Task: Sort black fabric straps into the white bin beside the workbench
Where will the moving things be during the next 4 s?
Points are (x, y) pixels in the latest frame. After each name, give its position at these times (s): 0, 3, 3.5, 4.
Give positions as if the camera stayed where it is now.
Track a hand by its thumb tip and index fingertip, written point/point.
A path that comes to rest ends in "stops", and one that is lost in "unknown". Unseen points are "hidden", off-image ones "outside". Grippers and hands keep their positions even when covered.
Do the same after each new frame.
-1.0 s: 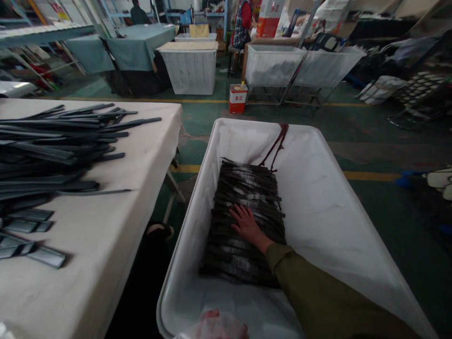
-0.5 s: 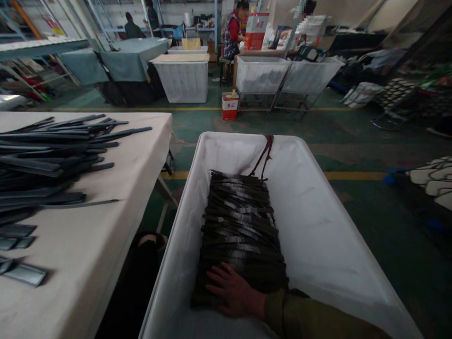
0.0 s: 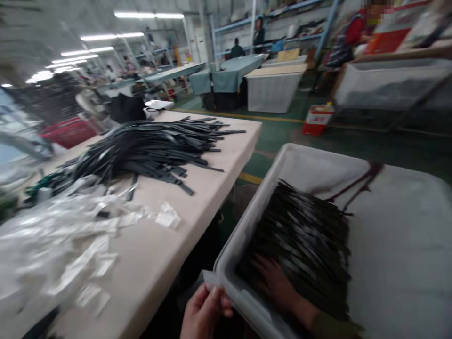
black fabric strap: hidden (203, 302) outside outside
clear plastic sleeve: hidden (176, 280) outside outside

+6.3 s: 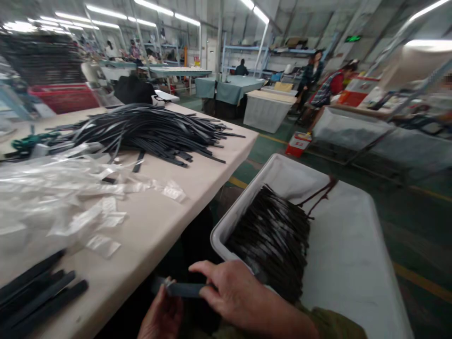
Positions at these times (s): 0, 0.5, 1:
black fabric strap: (191, 290) (200, 299) (200, 322)
left hand: (174, 292)/(172, 284) (166, 284)/(167, 279) (172, 284)/(173, 280)
right hand: (197, 293)/(185, 275) (231, 335)/(204, 313) outside

